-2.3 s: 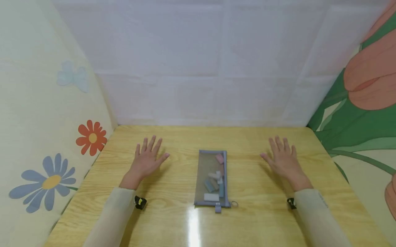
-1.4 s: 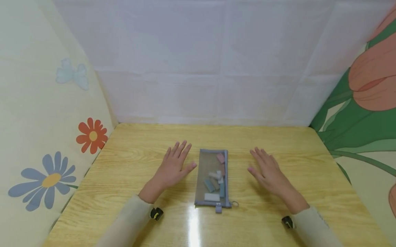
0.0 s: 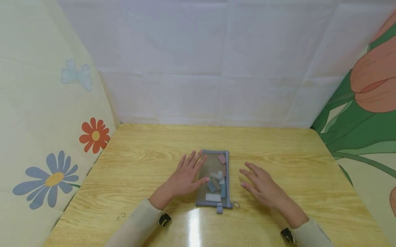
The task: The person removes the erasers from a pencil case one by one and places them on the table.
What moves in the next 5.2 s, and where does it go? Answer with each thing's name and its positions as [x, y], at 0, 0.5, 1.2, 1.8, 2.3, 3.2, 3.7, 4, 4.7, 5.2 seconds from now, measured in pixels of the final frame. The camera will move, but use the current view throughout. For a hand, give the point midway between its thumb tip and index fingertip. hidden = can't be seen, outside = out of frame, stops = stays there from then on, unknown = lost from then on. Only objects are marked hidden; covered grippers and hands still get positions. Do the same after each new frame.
right hand: [235, 176] [232, 184] [229, 193] [226, 202] [226, 204] [224, 202] [224, 199] [224, 196] [224, 190] [224, 187]

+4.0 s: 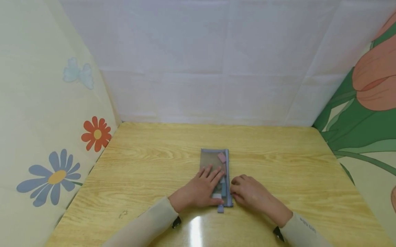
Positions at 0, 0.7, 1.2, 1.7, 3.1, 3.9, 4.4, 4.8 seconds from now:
right hand: [225, 194] [225, 188] [225, 185] [225, 181] [225, 170] [225, 164] [224, 160] [224, 157]

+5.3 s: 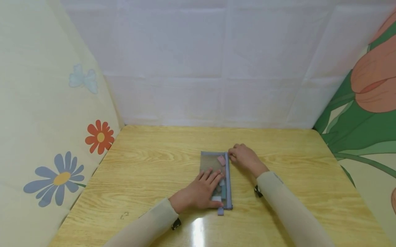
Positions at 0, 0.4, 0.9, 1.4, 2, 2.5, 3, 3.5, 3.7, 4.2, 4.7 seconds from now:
right hand: [223, 157] [224, 155] [224, 153] [223, 152] [223, 152] [223, 153] [225, 154] [224, 158] [225, 163] [224, 176] [223, 177]

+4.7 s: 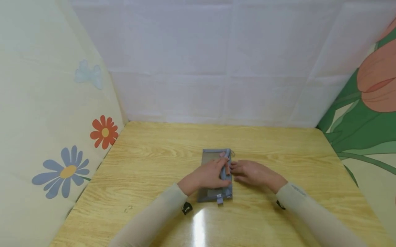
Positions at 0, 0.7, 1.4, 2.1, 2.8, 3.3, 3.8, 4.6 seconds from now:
left hand: [223, 175] [214, 174] [206, 170] [206, 172] stops

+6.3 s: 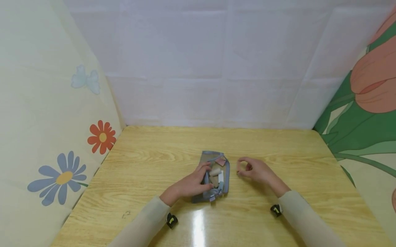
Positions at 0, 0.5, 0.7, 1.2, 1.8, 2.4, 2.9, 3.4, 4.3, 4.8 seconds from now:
peach-orange eraser: [238, 167] [246, 165] [248, 165] [253, 164] [257, 164] [258, 164] [258, 164] [259, 164] hidden hidden
right hand: [231, 167] [239, 166] [241, 165] [246, 164] [250, 163] [251, 163] [253, 164] [252, 162] [242, 160] [234, 163]

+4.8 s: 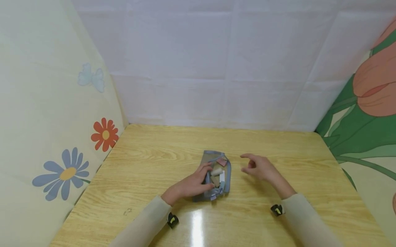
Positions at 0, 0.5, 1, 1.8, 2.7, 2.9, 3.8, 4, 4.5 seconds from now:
right hand: [235, 163] [228, 166] [222, 167] [216, 168] [213, 169] stops

